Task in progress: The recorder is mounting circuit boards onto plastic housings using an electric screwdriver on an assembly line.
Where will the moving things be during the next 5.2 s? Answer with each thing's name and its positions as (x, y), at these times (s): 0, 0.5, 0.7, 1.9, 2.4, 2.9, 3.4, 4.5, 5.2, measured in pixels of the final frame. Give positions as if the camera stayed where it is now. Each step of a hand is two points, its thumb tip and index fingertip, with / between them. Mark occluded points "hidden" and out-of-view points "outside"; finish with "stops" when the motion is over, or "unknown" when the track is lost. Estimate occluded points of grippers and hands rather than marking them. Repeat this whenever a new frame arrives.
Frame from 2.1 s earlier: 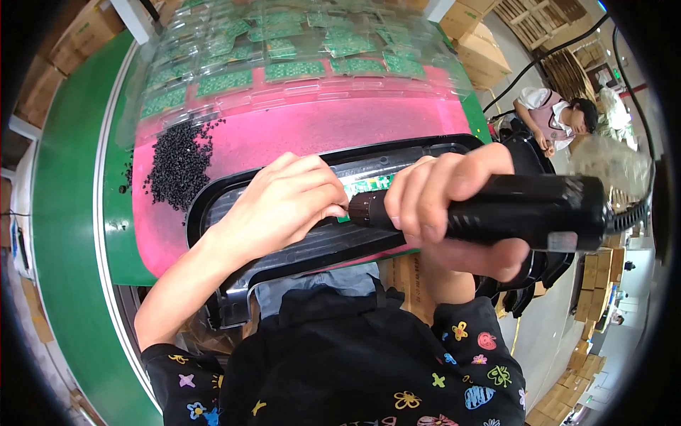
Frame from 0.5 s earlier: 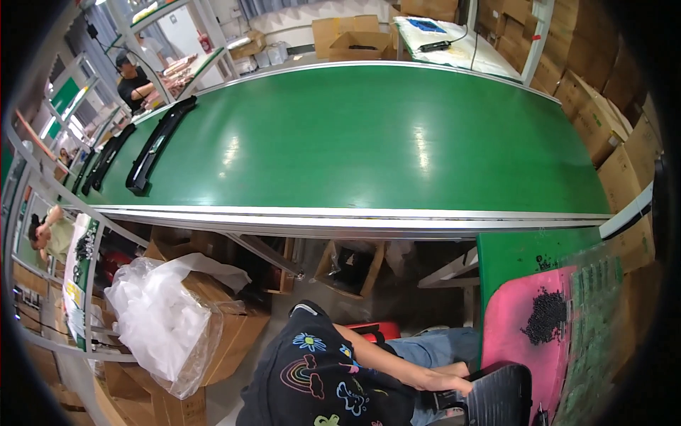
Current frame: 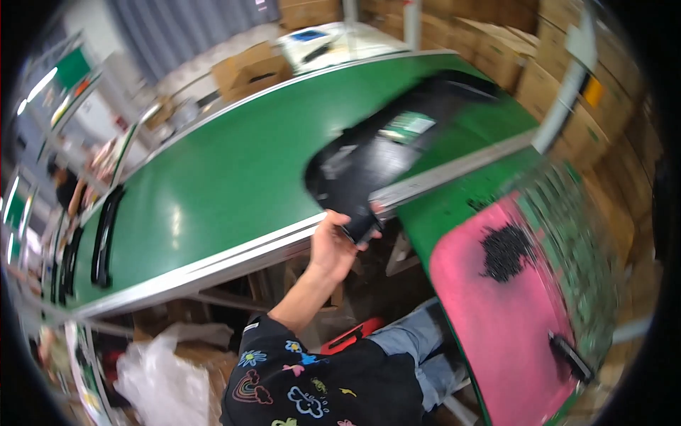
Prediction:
black plastic housing: (388, 144) hidden hidden (291, 414) (291, 414) (291, 414) (291, 414) hidden hidden
black plastic housing: hidden hidden hidden hidden hidden outside hidden (494, 394) (510, 375)
left hand: (341, 214)/(366, 202) (405, 152)/(415, 152) (502, 250)/(506, 251) unknown

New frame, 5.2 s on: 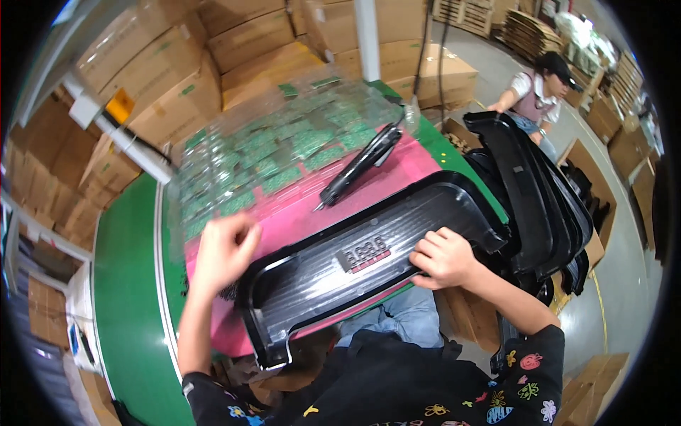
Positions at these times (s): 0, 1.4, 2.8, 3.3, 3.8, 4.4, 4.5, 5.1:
black plastic housing: (362, 253) (365, 237) (362, 243) stops
green circuit board: hidden hidden (159, 201) (280, 216) (377, 186) (367, 250) (366, 256) (361, 248)
left hand: (256, 230)/(251, 232) (193, 85)/(197, 84) (137, 232)/(140, 217) (241, 263)/(239, 249) (318, 245)/(309, 212) (334, 271)/(337, 233) (334, 276)/(336, 239) (332, 273)/(332, 239)
right hand: (414, 276)/(418, 259) (405, 265)/(414, 251) (563, 253)/(573, 241) (455, 268)/(456, 210) (359, 238)/(354, 172) (387, 263)/(375, 219) (397, 265)/(390, 221) (391, 251)/(385, 222)

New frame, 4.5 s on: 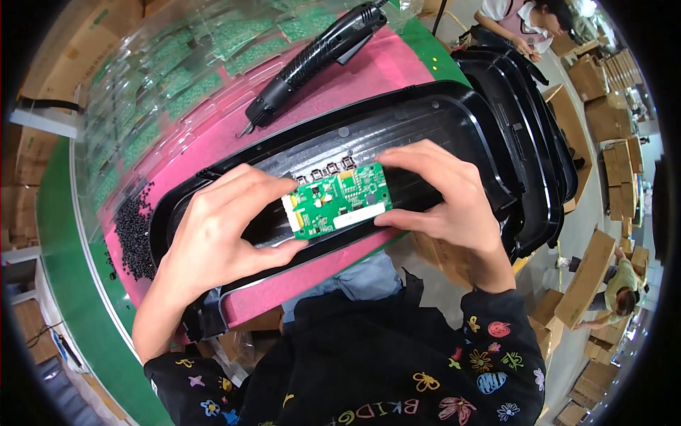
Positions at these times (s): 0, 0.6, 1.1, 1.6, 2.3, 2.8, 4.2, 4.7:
black electric screwdriver: (314, 64) (314, 64) (314, 64) (314, 64) (275, 56) (221, 58) (469, 214) (498, 139)
black plastic housing: (335, 181) (335, 181) (335, 181) (305, 202) (326, 196) stops
green circuit board: (337, 201) (327, 181) (327, 179) (334, 183) stops
small black screws: hidden hidden hidden hidden hidden (141, 207) (302, 210) hidden
left hand: (291, 237)/(292, 183) (287, 224)/(285, 174) (290, 219)/(286, 170) (165, 171)/(158, 159) (157, 217)/(157, 204) (150, 195)/(147, 184) (301, 221)/(302, 193) (289, 210)/(283, 203)
right hand: (383, 217)/(380, 154) (371, 190)/(364, 148) unknown

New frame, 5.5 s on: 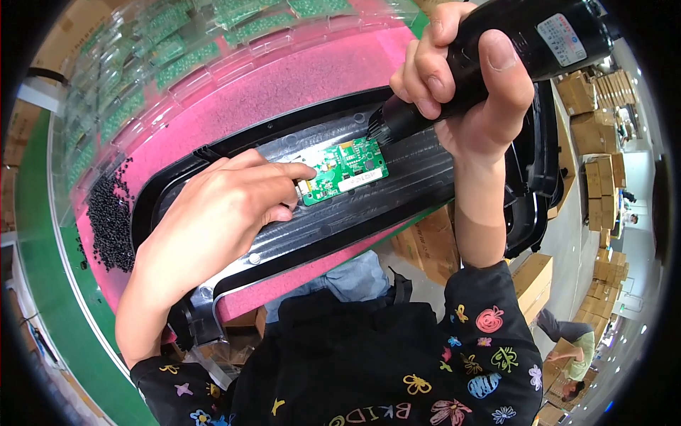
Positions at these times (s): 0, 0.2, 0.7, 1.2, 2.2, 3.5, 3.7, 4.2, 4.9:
black electric screwdriver: (490, 64) (484, 61) (456, 373) (346, 390) (453, 105) (311, 363) (374, 293) (402, 183) (410, 204)
small black screws: hidden hidden (302, 187) (308, 177) hidden (296, 174) (299, 181) hidden hidden
left hand: (282, 214)/(275, 203) (277, 216)/(270, 209) (295, 191)/(302, 179) (299, 188)/(296, 175) (264, 173)/(277, 159) (295, 184)/(283, 169) (293, 186)/(289, 172) (273, 164)/(283, 155) (287, 196)/(284, 178)
right hand: (480, 34)/(431, 39) (493, 93)/(447, 64) (628, 269)/(631, 140) (613, 312)/(630, 190) (590, 172)/(401, 46) unknown

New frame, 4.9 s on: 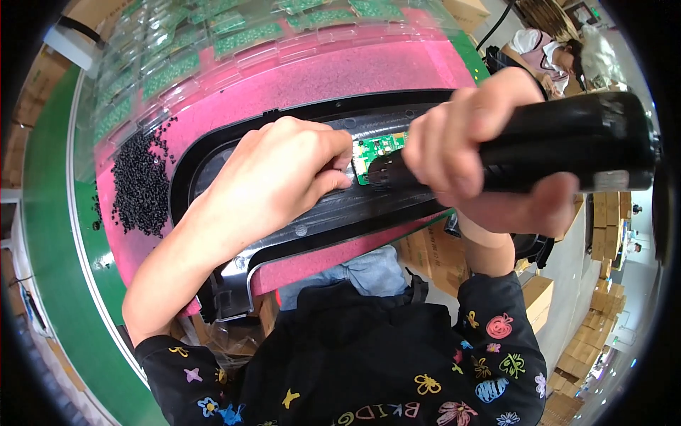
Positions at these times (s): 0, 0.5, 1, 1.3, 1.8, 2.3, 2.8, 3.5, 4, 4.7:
black electric screwdriver: (511, 147) (548, 167) (544, 127) (540, 132) (549, 130) (547, 135) (505, 89) (440, 47) stops
black plastic housing: (351, 181) (351, 181) (368, 169) (361, 172) (380, 167) (379, 170) (379, 173) (356, 140) (410, 144) (296, 44)
green circuit board: (381, 152) (381, 152) (381, 152) (381, 152) (381, 152) (381, 152) (381, 152) (381, 152) (381, 152) (225, 109)
left hand: (339, 174)/(339, 156) (368, 205)/(379, 148) (311, 125)/(311, 102) (309, 127)/(313, 92) (307, 125)/(306, 82) (302, 124)/(314, 84) (304, 121)/(314, 85) (261, 117)/(254, 95) (281, 139)/(277, 123) (90, 283)/(72, 289)
right hand: (580, 213)/(468, 113) (622, 247)/(597, 142) (586, 138)/(520, 95) (581, 137)/(521, 96) (586, 140)/(513, 85) (600, 154)/(529, 96) (532, 43)/(502, 40) unknown

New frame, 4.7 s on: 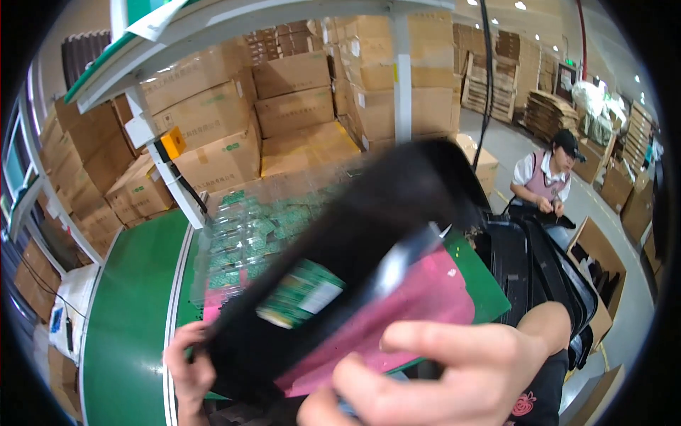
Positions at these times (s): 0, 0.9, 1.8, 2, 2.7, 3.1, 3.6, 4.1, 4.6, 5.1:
black plastic housing: (330, 266) (122, 366) stops
green circuit board: (301, 294) hidden (118, 368) stops
black plastic housing: (511, 272) (507, 295) (565, 210) (502, 218) (383, 325) (376, 331) (380, 327) (378, 330) (379, 331) (376, 320)
green circuit board: hidden hidden hidden hidden (362, 168) (362, 168) (362, 168) (362, 168) (366, 170) (337, 202)
left hand: (202, 344)/(196, 337) (116, 355)/(107, 362) (249, 401)/(250, 404) (278, 357)/(275, 351) (307, 318)/(303, 310) (308, 331)/(309, 312) (305, 326)/(307, 311) (311, 319)/(309, 309) (306, 325)/(309, 312) (319, 308)/(300, 280)
right hand: outside (486, 271)/(503, 269) (548, 220)/(556, 225) (523, 269)/(528, 268) (380, 187)/(377, 178) (384, 183)/(374, 170) (385, 185)/(381, 180) (390, 182)/(382, 168) (385, 182)/(380, 176) (369, 209)/(359, 201)

